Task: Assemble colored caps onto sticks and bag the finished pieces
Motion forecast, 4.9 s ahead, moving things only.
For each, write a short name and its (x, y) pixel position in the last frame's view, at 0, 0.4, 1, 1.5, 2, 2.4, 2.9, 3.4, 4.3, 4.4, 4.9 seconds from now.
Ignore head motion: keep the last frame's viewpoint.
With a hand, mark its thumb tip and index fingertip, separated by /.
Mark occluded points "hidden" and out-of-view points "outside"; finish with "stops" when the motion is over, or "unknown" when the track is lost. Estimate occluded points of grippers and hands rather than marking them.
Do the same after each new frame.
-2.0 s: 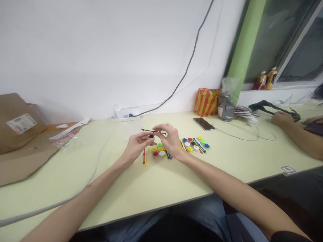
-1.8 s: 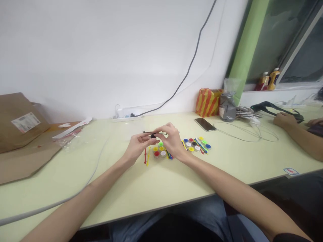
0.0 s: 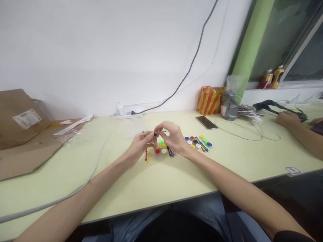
black arrow stick: (152, 132) (153, 132) (151, 132) (151, 132) (152, 131) (152, 132) (154, 134) (152, 129) (163, 126) stops
black cap: (155, 134) (155, 135) (153, 133) (154, 134) (154, 133) (154, 133) (152, 135) (151, 129) (161, 127) stops
left hand: (155, 133)/(159, 139) (154, 133)/(156, 140) (154, 132)/(158, 140) (153, 131)/(158, 138) (153, 131)/(158, 140) (153, 131)/(158, 141) (157, 137)/(155, 135) (153, 130)/(153, 128) (160, 127)/(160, 125) (155, 121)/(156, 121) (143, 137)/(148, 141)
right hand: (159, 131)/(156, 133) (159, 133)/(153, 132) (156, 135)/(151, 135) (155, 135)/(150, 134) (156, 136)/(151, 133) (156, 136)/(149, 132) (163, 121)/(165, 114) (176, 114)/(176, 110) (177, 119)/(174, 111) (177, 119)/(174, 111) (159, 138)/(157, 140)

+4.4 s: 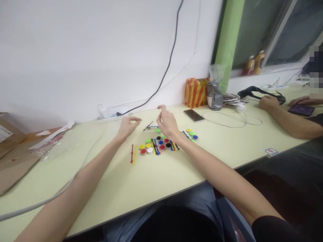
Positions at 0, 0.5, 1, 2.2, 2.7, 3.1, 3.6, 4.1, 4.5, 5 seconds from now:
yellow arrow stick: (135, 155) (135, 155) (135, 155) (135, 155) (138, 161) (134, 136) (130, 137) (132, 138) (132, 137) (129, 137)
yellow cap: (142, 147) (142, 147) (140, 148) (134, 141) (132, 140) (134, 141) (135, 141) (134, 140) (132, 139) (131, 140)
left hand: (141, 121)/(142, 121) (129, 140)/(134, 142) (133, 142)/(141, 141) (140, 144)/(138, 144) (135, 143)/(134, 144) (137, 143)/(138, 141) (142, 143)/(143, 143) (142, 142)/(143, 145) (139, 139)/(138, 148) (138, 139)/(140, 142)
right hand: (161, 116)/(157, 108) (145, 139)/(144, 141) (144, 146)/(142, 146) (140, 140)/(139, 141) (136, 159)/(136, 160) (139, 132)/(139, 134) (139, 137)/(137, 135) (141, 136)/(137, 139) (140, 138)/(134, 138) (140, 138)/(133, 139)

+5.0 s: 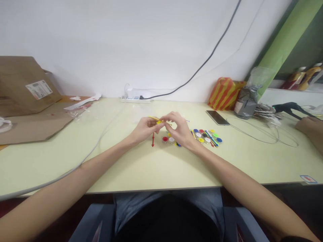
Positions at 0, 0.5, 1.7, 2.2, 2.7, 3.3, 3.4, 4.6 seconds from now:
yellow arrow stick: (158, 120) (159, 124) (159, 122) (160, 121) (162, 115) (168, 120) (168, 121) hidden
yellow cap: (159, 122) (161, 125) (161, 125) (162, 122) (164, 116) (168, 122) (168, 122) hidden
left hand: (165, 124)/(164, 128) (167, 129)/(166, 135) (166, 128)/(167, 133) (163, 124)/(164, 122) (169, 116)/(166, 116) (169, 124)/(168, 123) (169, 124)/(168, 123) (158, 132)/(161, 134)
right hand: (166, 124)/(160, 122) (164, 129)/(161, 127) (163, 126)/(163, 126) (162, 123)/(161, 122) (173, 116)/(170, 107) (181, 112)/(176, 113) (181, 112)/(176, 113) (161, 139)/(162, 141)

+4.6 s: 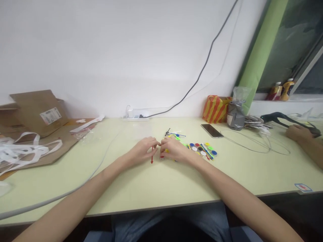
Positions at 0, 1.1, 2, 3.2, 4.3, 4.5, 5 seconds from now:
red arrow stick: (152, 156) (152, 156) (152, 156) (155, 143) (160, 140) stops
red cap: (163, 155) (163, 154) (159, 141) (154, 141) (159, 142) stops
left hand: (157, 148)/(160, 150) (154, 149)/(159, 150) (158, 147)/(156, 148) (158, 143)/(156, 140) (161, 144)/(161, 145) stops
right hand: (161, 155)/(161, 156) (162, 159)/(163, 154) (162, 142)/(157, 141) (156, 145)/(154, 148) (162, 138)/(162, 138) (162, 139)/(161, 138) (163, 140)/(160, 140)

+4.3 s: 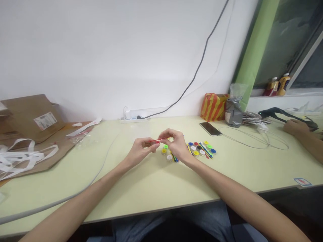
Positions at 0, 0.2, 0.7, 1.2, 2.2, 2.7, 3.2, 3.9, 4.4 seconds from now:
red arrow stick: (158, 141) (159, 141) (158, 141) (156, 140) (153, 137) (157, 141) (159, 142) (156, 144) (171, 126)
red cap: (157, 143) (158, 143) (158, 143) (157, 142) (155, 140) (158, 143) (159, 143) (156, 146) (172, 130)
left hand: (159, 145)/(159, 146) (160, 144)/(159, 147) (160, 145)/(159, 148) (159, 144)/(160, 145) (156, 140)/(159, 144) (159, 144)/(153, 157) (159, 145)/(155, 157) (160, 149)/(159, 150) (154, 144)/(159, 139)
right hand: (160, 139)/(160, 139) (160, 140)/(159, 139) (161, 141)/(158, 141) (163, 139)/(154, 142) (157, 146)/(154, 141) (161, 145)/(154, 137) (161, 147)/(156, 141) (157, 144)/(156, 145) (171, 127)/(171, 129)

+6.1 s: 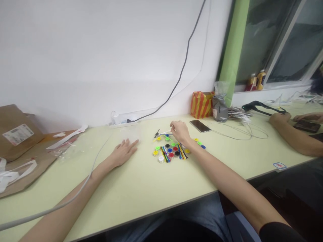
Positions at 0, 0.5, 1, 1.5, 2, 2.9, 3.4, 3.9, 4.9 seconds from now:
clear plastic bag: (128, 135) (128, 135) (124, 137) (140, 126) (144, 126) (147, 126) (148, 127) stops
left hand: (136, 148)/(136, 141) (135, 148)/(137, 142) (135, 149)/(135, 143) (144, 148)/(148, 134) (143, 148)/(150, 133) (144, 150)/(152, 136) (147, 151)/(153, 137) (147, 151)/(153, 137) (148, 152)/(155, 139)
right hand: (174, 127)/(170, 128) (172, 129)/(168, 130) (171, 129)/(167, 131) (164, 130)/(156, 127) (164, 132)/(157, 122) (164, 128)/(162, 127) (164, 127)/(163, 123) (165, 128)/(164, 128) (165, 128)/(164, 130)

